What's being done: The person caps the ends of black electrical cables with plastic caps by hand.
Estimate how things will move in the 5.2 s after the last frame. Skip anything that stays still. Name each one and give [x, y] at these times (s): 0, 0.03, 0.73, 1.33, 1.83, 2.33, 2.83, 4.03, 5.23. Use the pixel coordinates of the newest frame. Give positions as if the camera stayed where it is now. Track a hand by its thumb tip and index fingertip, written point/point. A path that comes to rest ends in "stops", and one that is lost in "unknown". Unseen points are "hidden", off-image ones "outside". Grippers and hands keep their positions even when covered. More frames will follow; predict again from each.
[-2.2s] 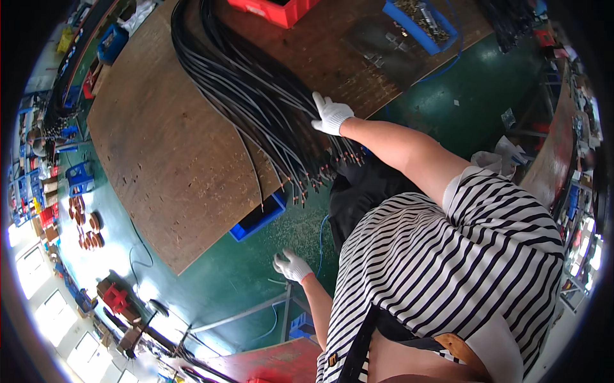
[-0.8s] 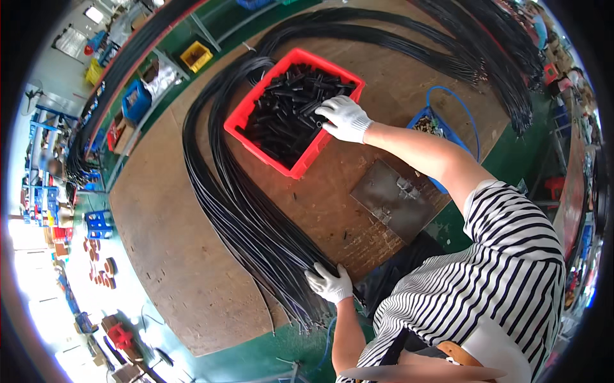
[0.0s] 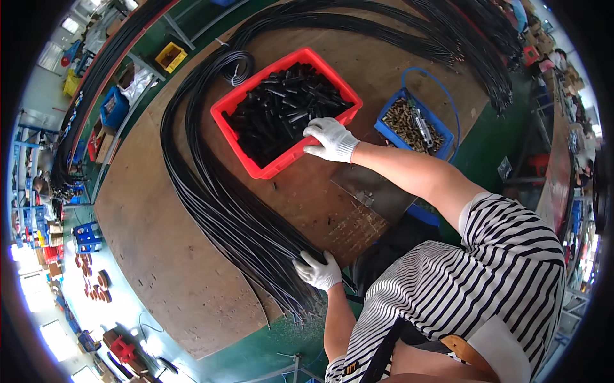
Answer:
handful of black plastic caps: hidden hidden hidden hidden hidden [306, 107] [316, 90] [353, 194] [339, 186]
bunch of black cables: [248, 206] [248, 206] [248, 206] [248, 206] [248, 206] [248, 206] [248, 206] [268, 208] [266, 203]
left hand: [324, 254]/[301, 253] [324, 255]/[300, 254] [322, 259]/[298, 258] [323, 257]/[300, 256] [322, 256]/[301, 255] [323, 255]/[301, 254] [324, 256]/[302, 256] [322, 238]/[311, 245] [338, 214]/[326, 204]
right hand: [308, 148]/[311, 135] [311, 147]/[313, 134] [318, 128]/[314, 96] [312, 111]/[310, 101] [321, 116]/[302, 112] [316, 112]/[303, 103] [309, 103]/[308, 97] [354, 211]/[350, 201] [338, 204]/[337, 194]

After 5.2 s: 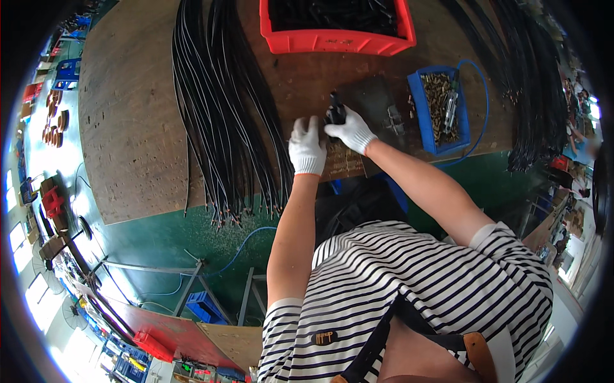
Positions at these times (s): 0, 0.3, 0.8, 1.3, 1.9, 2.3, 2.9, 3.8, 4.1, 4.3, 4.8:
handful of black plastic caps: [335, 113] [367, 127] [377, 120] [350, 109] [317, 142] [341, 145] [344, 153] [353, 180] [360, 188] [367, 194] [349, 178]
bunch of black cables: [255, 91] [255, 91] [255, 91] [255, 91] [255, 91] [253, 105] [263, 111] [265, 110] stops
left hand: [315, 140]/[309, 122] [286, 93]/[280, 83] [277, 76]/[275, 76] [238, 160]/[235, 154] [201, 205]/[199, 202] [288, 158]/[271, 153] [287, 154]/[287, 151] [304, 157]/[304, 154] [305, 152]/[304, 150] stops
right hand: [323, 130]/[327, 119] [353, 145]/[356, 133] [365, 139]/[367, 128] [343, 128]/[342, 115] [310, 159]/[312, 147] [330, 161]/[332, 150] [331, 171]/[334, 162] [345, 201]/[347, 190] [354, 211]/[352, 197] [361, 216]/[357, 203] [341, 199]/[341, 192]

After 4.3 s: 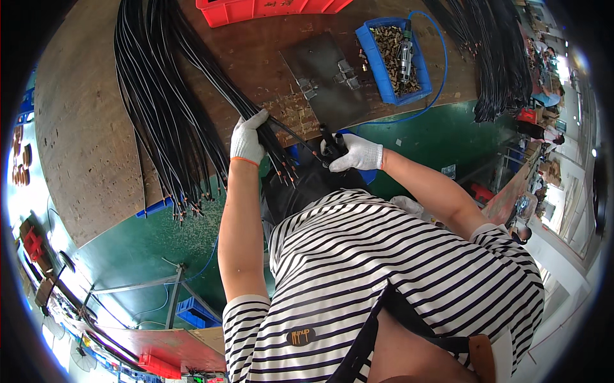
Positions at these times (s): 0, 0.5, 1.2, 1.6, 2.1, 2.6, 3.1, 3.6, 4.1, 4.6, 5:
handful of black plastic caps: [332, 146] [310, 131] [260, 110] [275, 111] [277, 111] [322, 147] [326, 151] [326, 149] [271, 107] [266, 98] [308, 148]
bunch of black cables: [217, 77] [219, 76] [209, 85] [205, 82] [211, 83] [215, 77] [215, 76] [215, 78] [215, 80] [218, 88] [221, 87]
left hand: [263, 112]/[260, 110] [264, 113]/[261, 112] [234, 121]/[242, 121] [241, 121]/[244, 119] [244, 123]/[247, 121] [255, 119]/[256, 118] [257, 116]/[257, 115] [257, 118]/[257, 117] [250, 119]/[254, 117] [246, 121]/[248, 120] [254, 120]/[253, 117]
right hand: [330, 170]/[323, 157] [305, 155]/[304, 149] [264, 120]/[257, 107] [268, 129]/[265, 121] [271, 129]/[271, 121] [318, 166]/[313, 155] [326, 171]/[320, 159] [327, 167]/[320, 160] [266, 125]/[266, 120] [256, 120]/[262, 104] [307, 171]/[311, 160]

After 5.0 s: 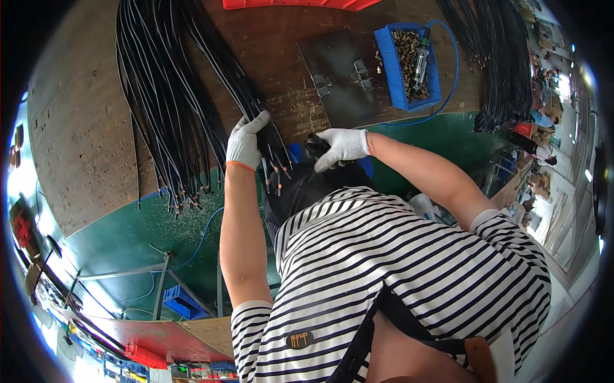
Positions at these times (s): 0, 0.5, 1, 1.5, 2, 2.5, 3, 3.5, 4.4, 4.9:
handful of black plastic caps: [318, 147] [336, 156] [340, 162] [333, 163] [306, 131] [251, 79] [274, 133] [268, 122] [339, 156] [340, 157]
bunch of black cables: [230, 75] [224, 65] [224, 64] [225, 63] [225, 64] [223, 77] [226, 77] [223, 71] [226, 62] [225, 63]
left hand: [264, 113]/[263, 110] [262, 107]/[265, 106] [262, 105]/[266, 106] [265, 106]/[264, 106] [272, 105]/[272, 106] [241, 114]/[250, 117] [261, 111]/[261, 114] [248, 115]/[253, 115] [268, 108]/[269, 108] [268, 108]/[268, 108]
right hand: [316, 171]/[319, 160] [335, 178]/[335, 166] [341, 186]/[338, 172] [333, 185]/[331, 176] [301, 151]/[302, 147] [232, 85]/[254, 76] [282, 141]/[282, 128] [271, 138]/[267, 118] [337, 169]/[330, 153] [339, 172]/[331, 159]

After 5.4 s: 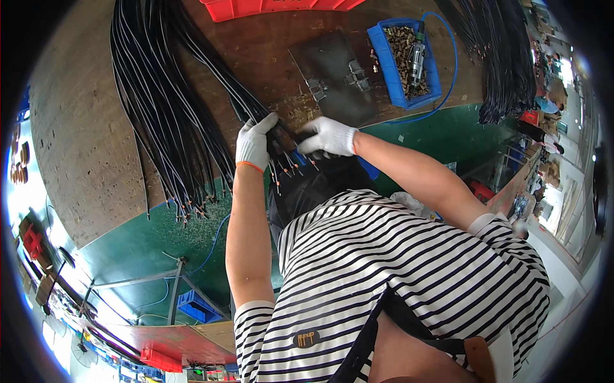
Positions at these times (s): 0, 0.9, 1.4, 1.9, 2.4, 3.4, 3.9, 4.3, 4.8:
handful of black plastic caps: [306, 139] [312, 141] [329, 156] [274, 124] [248, 94] [315, 156] [321, 158] [315, 155] [310, 153]
bunch of black cables: [222, 77] [212, 95] [222, 85] [220, 86] [201, 102] [222, 93] [222, 91] [222, 88] [217, 89]
left hand: [272, 115]/[271, 115] [260, 119]/[262, 119] [263, 113]/[265, 115] [253, 118]/[258, 120] [256, 119]/[259, 121] [258, 120]/[259, 120] [259, 116]/[260, 116] stops
right hand: [300, 152]/[297, 143] [305, 152]/[304, 139] [325, 171]/[320, 151] [266, 134]/[267, 125] [232, 82]/[235, 87] [313, 170]/[306, 151] [318, 175]/[314, 158] [310, 171]/[311, 166] [306, 162]/[300, 148]

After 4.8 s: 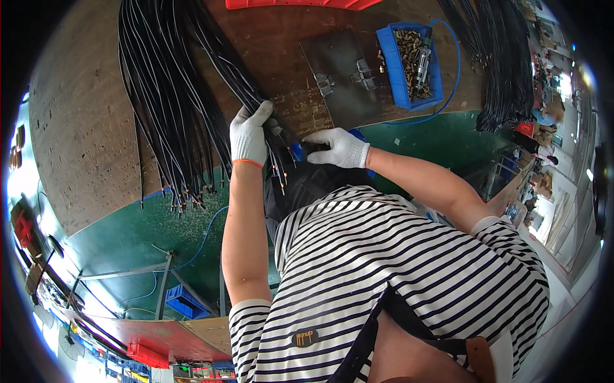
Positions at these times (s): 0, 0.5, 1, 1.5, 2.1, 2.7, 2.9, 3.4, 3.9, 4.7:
handful of black plastic caps: [314, 147] [273, 113] [259, 92] [299, 125] [341, 145] [328, 145] [310, 128] hidden hidden hidden
bunch of black cables: [233, 71] [226, 74] [215, 84] [231, 80] [241, 68] [244, 63] [245, 67] [214, 64] stops
left hand: [268, 104]/[267, 105] [251, 108]/[256, 111] [250, 112]/[257, 112] [261, 113]/[264, 111] [263, 104]/[267, 105] [272, 100]/[271, 102] [283, 103]/[282, 105] [242, 128]/[224, 128] [233, 125]/[211, 123] [230, 128]/[213, 129]
right hand: [309, 157]/[304, 142] [263, 123]/[265, 116] [253, 100]/[247, 85] [286, 133]/[293, 127] [337, 158]/[327, 141] [327, 157]/[316, 146] [307, 140]/[298, 126] [249, 82]/[255, 71] [323, 94]/[326, 89] outside

